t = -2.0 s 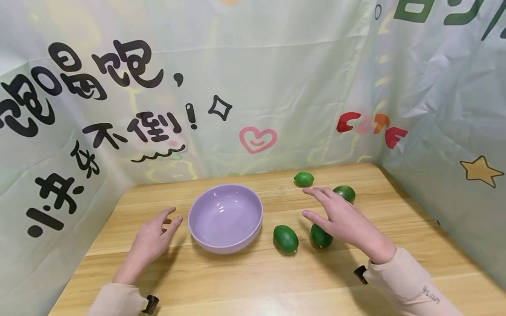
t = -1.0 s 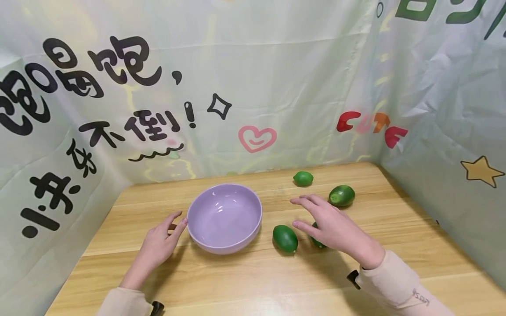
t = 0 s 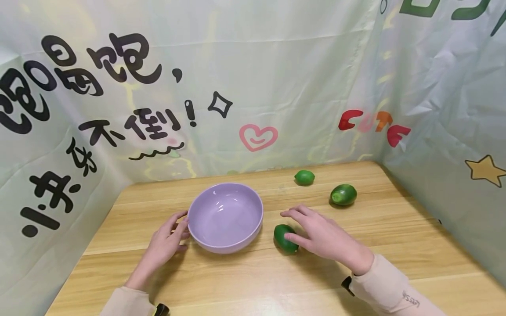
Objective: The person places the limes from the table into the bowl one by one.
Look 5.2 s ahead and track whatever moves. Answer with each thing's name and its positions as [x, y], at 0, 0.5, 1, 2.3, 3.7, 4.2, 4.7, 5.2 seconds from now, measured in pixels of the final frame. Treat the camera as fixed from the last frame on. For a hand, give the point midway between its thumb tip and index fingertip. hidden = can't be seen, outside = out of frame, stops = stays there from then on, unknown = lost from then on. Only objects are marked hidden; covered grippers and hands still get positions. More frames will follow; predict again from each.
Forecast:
dark green lime: [286, 239] [286, 239] [286, 239] [285, 238] [285, 236] [286, 233] [287, 226] [287, 220]
right hand: [287, 226] [284, 231] [284, 234] [281, 239] [282, 237] [282, 233] [284, 227] [284, 220]

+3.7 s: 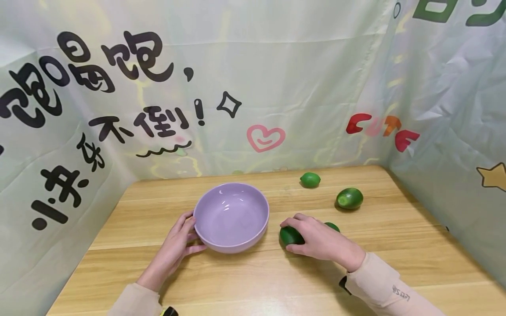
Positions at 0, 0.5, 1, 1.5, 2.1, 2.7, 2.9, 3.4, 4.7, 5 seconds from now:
dark green lime: [292, 238] [292, 234] [293, 228] [294, 221] [293, 213] [287, 205] [284, 203] [275, 200] [249, 206] [246, 209]
right hand: [288, 238] [289, 235] [290, 229] [290, 221] [290, 213] [284, 205] [281, 203] [273, 201] [245, 205] [242, 210]

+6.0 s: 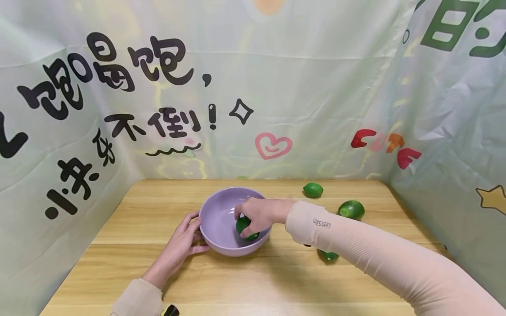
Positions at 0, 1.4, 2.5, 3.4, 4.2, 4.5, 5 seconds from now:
right hand: [242, 229] [239, 237] [255, 210] [281, 184] [307, 179] [315, 182] [331, 188]

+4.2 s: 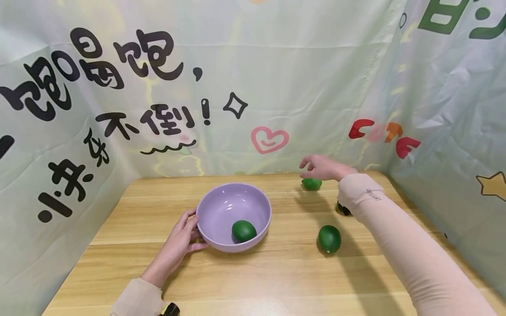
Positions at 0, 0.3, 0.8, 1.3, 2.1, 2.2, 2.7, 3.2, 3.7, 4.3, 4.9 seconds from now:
right hand: [304, 173] [313, 175] [329, 181] [338, 189] [346, 195] stops

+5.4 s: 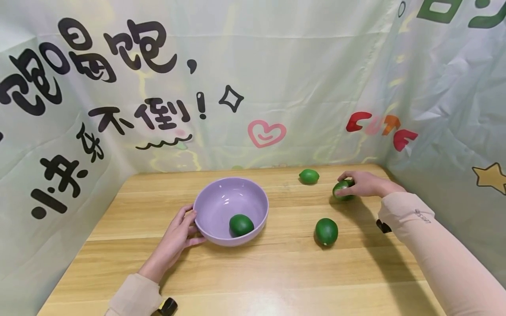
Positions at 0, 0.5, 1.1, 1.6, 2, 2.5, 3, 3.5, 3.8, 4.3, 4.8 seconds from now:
large green lime with pale tip: [345, 190] [343, 188] [339, 184] [337, 181] [332, 178] [326, 175] [320, 172] [314, 171] [311, 171] [304, 171] [295, 171]
right hand: [343, 188] [341, 187] [337, 183] [334, 180] [329, 176] [322, 174] [316, 172] [310, 171] [307, 171] [299, 171] [291, 172]

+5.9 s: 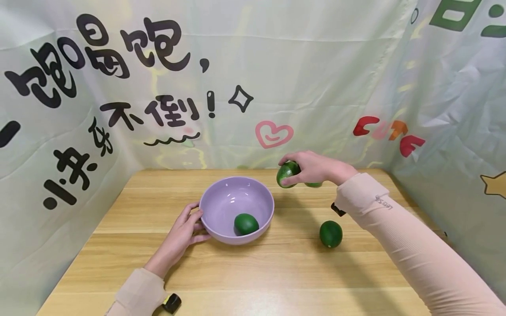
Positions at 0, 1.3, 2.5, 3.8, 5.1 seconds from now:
large green lime with pale tip: [289, 175] [260, 181] [239, 191] [229, 206] [225, 213]
right hand: [285, 175] [257, 183] [235, 192] [225, 208] [220, 216]

